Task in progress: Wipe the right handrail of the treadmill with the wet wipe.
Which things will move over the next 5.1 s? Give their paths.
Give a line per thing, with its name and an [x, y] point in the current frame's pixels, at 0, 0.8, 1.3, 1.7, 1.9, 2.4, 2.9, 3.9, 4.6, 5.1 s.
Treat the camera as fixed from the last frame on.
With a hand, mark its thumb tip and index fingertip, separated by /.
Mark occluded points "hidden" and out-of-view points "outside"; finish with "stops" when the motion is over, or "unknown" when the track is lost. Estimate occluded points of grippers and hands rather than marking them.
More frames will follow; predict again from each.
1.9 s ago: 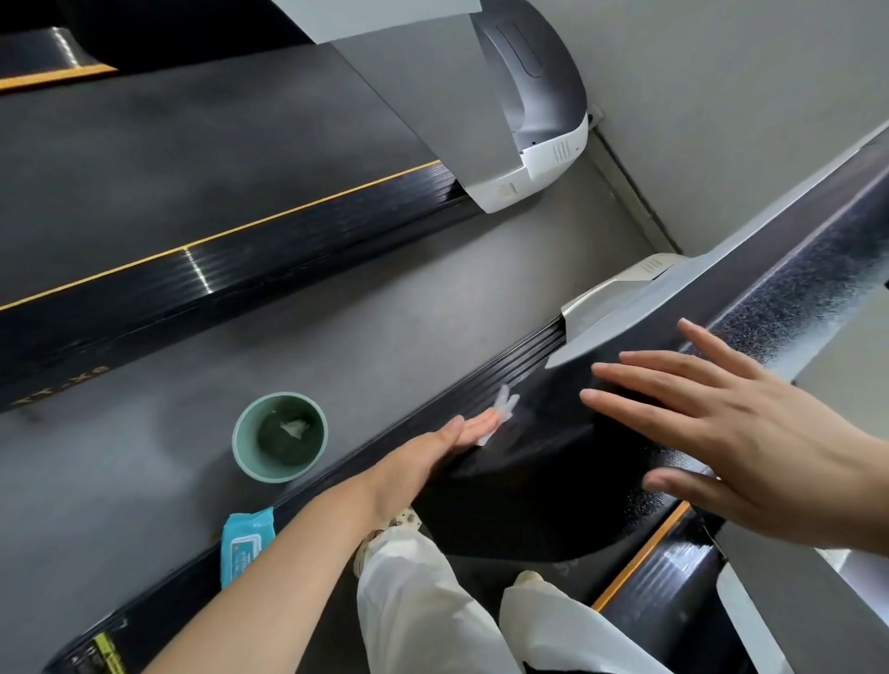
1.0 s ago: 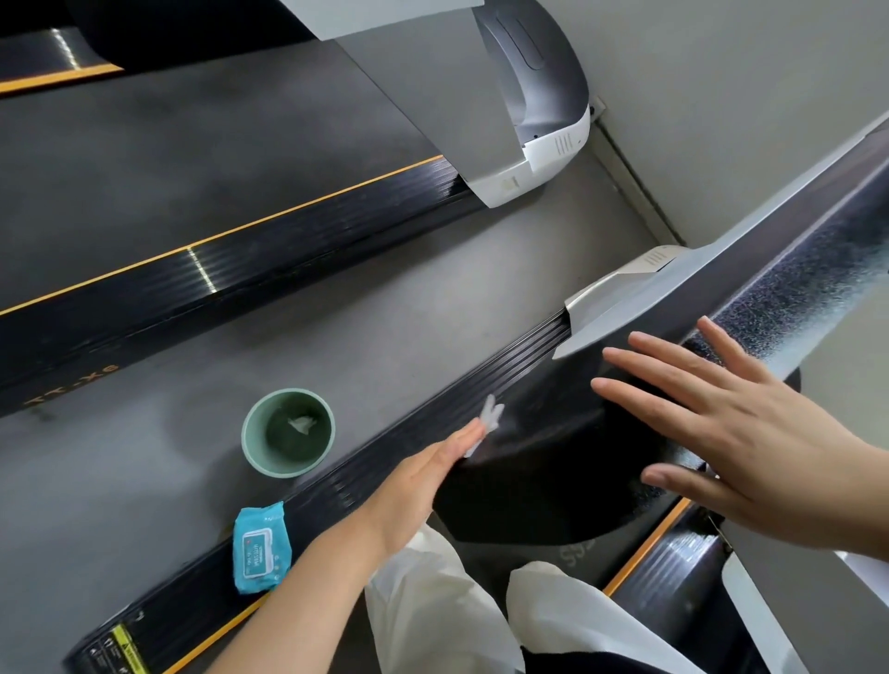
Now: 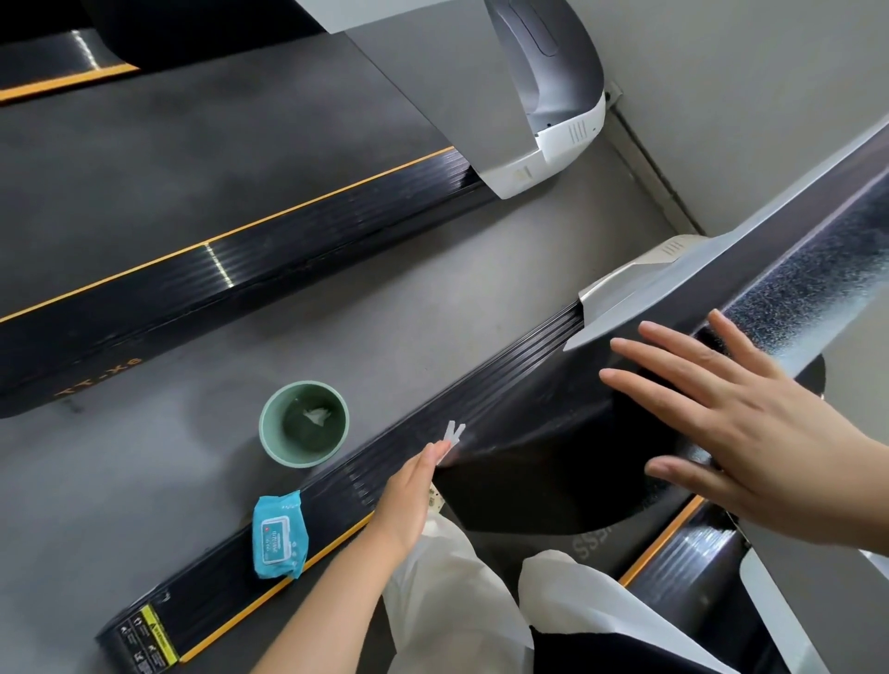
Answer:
white wet wipe: [451, 436] [717, 358] [643, 344] [675, 326] [616, 314] [663, 292] [726, 295] [664, 277] [621, 300] [578, 332]
left hand: [433, 443]/[460, 431] [683, 363]/[721, 345] [611, 347]/[640, 336] [667, 364]/[692, 313] [612, 337]/[613, 316] [650, 303]/[665, 294] [750, 304]/[722, 289] [649, 292]/[666, 294] [636, 303]/[610, 330] [557, 323]/[581, 337]
right hand: [631, 446]/[604, 363] [716, 378]/[709, 312] [736, 359]/[712, 306] [742, 376]/[704, 322] [742, 372]/[705, 318] [775, 360]/[722, 314] [825, 337]/[732, 307] [786, 305]/[726, 285] [786, 296]/[734, 276] [763, 315]/[719, 283]

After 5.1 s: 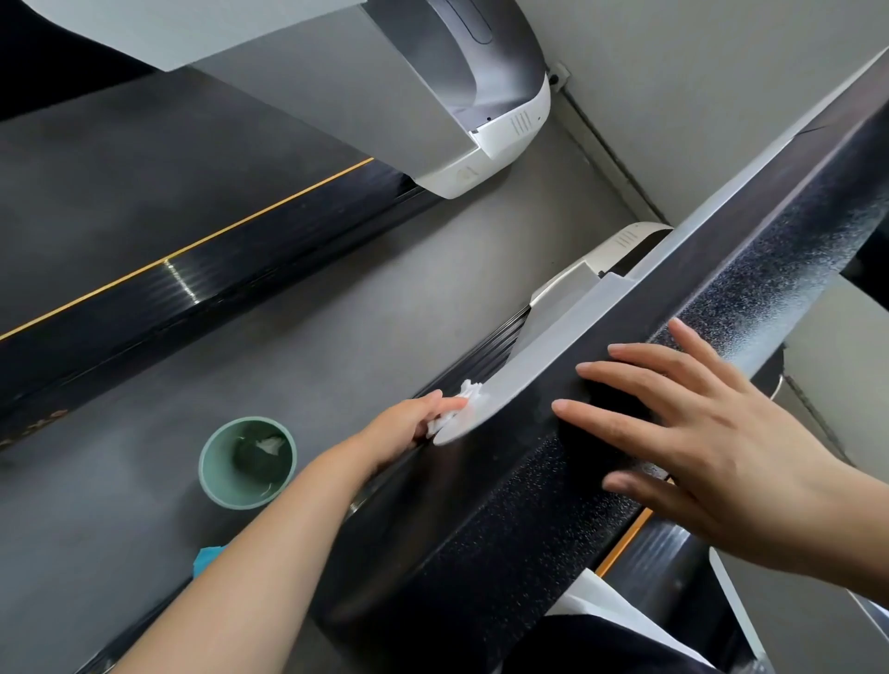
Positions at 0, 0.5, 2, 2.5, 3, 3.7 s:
white wet wipe: [463, 403] [469, 404] [626, 338] [646, 304] [664, 274] [592, 310]
left hand: [437, 396]/[469, 405] [436, 437]/[470, 421] [579, 368]/[629, 350] unknown
right hand: [588, 450]/[559, 391] [571, 459]/[545, 399] [703, 390]/[655, 340] [752, 352]/[678, 326] [755, 339]/[688, 328] [684, 330]/[638, 325]

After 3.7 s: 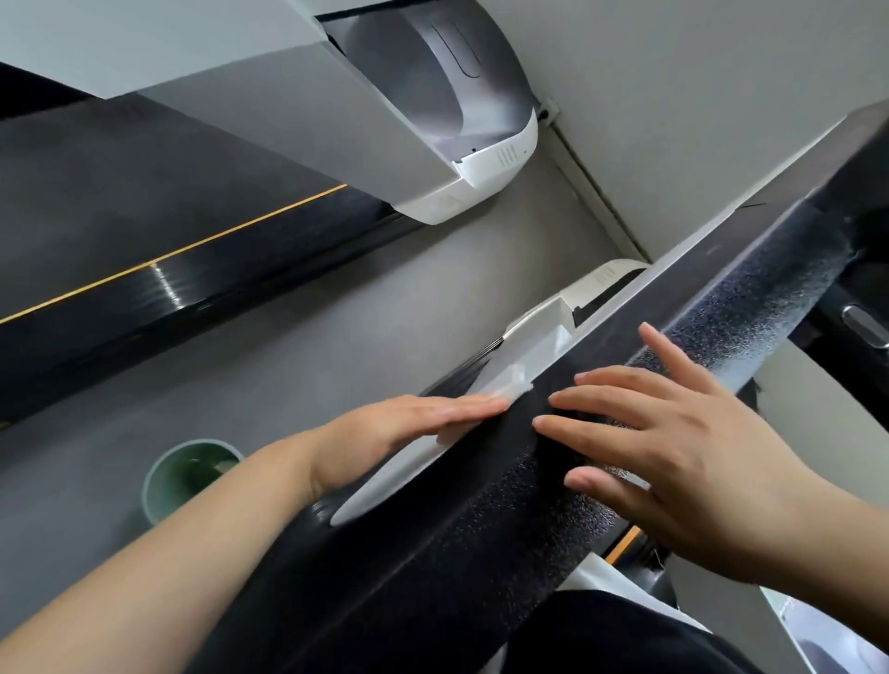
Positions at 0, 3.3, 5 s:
white wet wipe: [497, 393] [595, 331] [682, 273]
left hand: [454, 417]/[514, 405] [585, 372]/[639, 333] [682, 304]/[691, 287]
right hand: [564, 444]/[540, 415] [664, 356]/[642, 328] [724, 322]/[671, 320]

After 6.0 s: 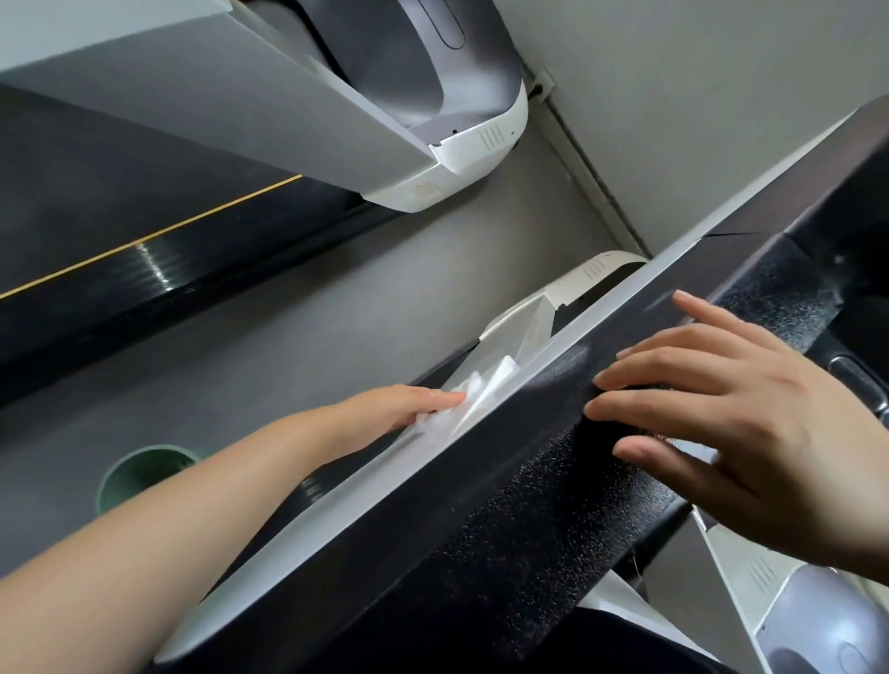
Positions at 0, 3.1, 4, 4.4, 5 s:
white wet wipe: [465, 396] [691, 265] [613, 322] [630, 311] [662, 288]
left hand: [468, 414]/[480, 424] [661, 289]/[706, 270] [552, 353]/[620, 332] [602, 324]/[632, 323] [567, 332]/[649, 277]
right hand: [602, 418]/[583, 400] [723, 338]/[692, 304] [702, 371]/[665, 331] [720, 380]/[672, 346] [716, 379]/[670, 345]

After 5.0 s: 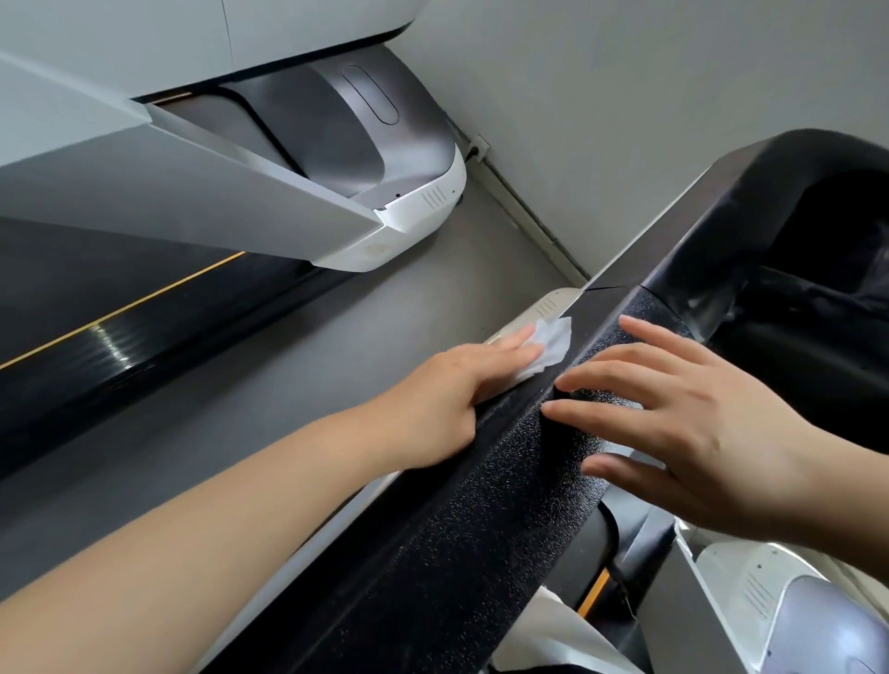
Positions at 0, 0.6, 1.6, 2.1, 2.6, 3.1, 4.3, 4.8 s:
white wet wipe: [545, 345] [517, 385] [523, 303] [573, 316] [589, 308] [573, 328] [554, 357] [541, 377]
left hand: [467, 394]/[534, 335] [476, 437]/[517, 373] [493, 327]/[531, 279] [520, 344]/[569, 306] [556, 309]/[577, 332] [517, 320]/[559, 330] [548, 351]/[571, 330] [565, 353]/[548, 377]
right hand: [570, 436]/[547, 401] [574, 426]/[548, 399] [583, 434]/[550, 403] [592, 440]/[557, 408] [601, 440]/[563, 408] [604, 440]/[564, 411] [617, 432]/[569, 408] [615, 435]/[573, 408]

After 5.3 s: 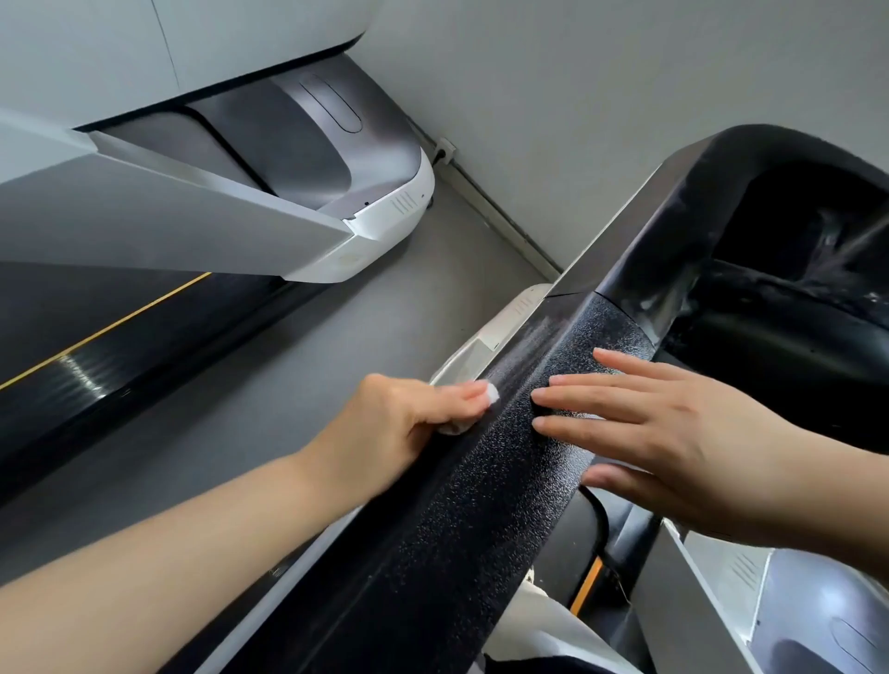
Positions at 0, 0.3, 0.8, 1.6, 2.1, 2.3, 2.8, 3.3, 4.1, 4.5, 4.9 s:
white wet wipe: [472, 406] [539, 314] [439, 416] [416, 437] [462, 378] [431, 411] [437, 407] [516, 320] [564, 293] [561, 286] [559, 279]
left hand: [442, 417]/[473, 377] [536, 307]/[557, 300] [432, 437]/[460, 396] [404, 458]/[436, 421] [472, 403]/[486, 379] [437, 409]/[461, 393] [424, 413]/[454, 398] [507, 326]/[529, 313] [549, 315]/[574, 285] unknown
right hand: [564, 452]/[535, 419] [564, 437]/[533, 412] [536, 420]/[506, 387] [513, 431]/[485, 390] [513, 421]/[485, 387] [514, 412]/[487, 384] [515, 399]/[484, 382] [560, 345]/[529, 316] [621, 328]/[583, 300] [652, 307]/[596, 296] [670, 278]/[610, 279]

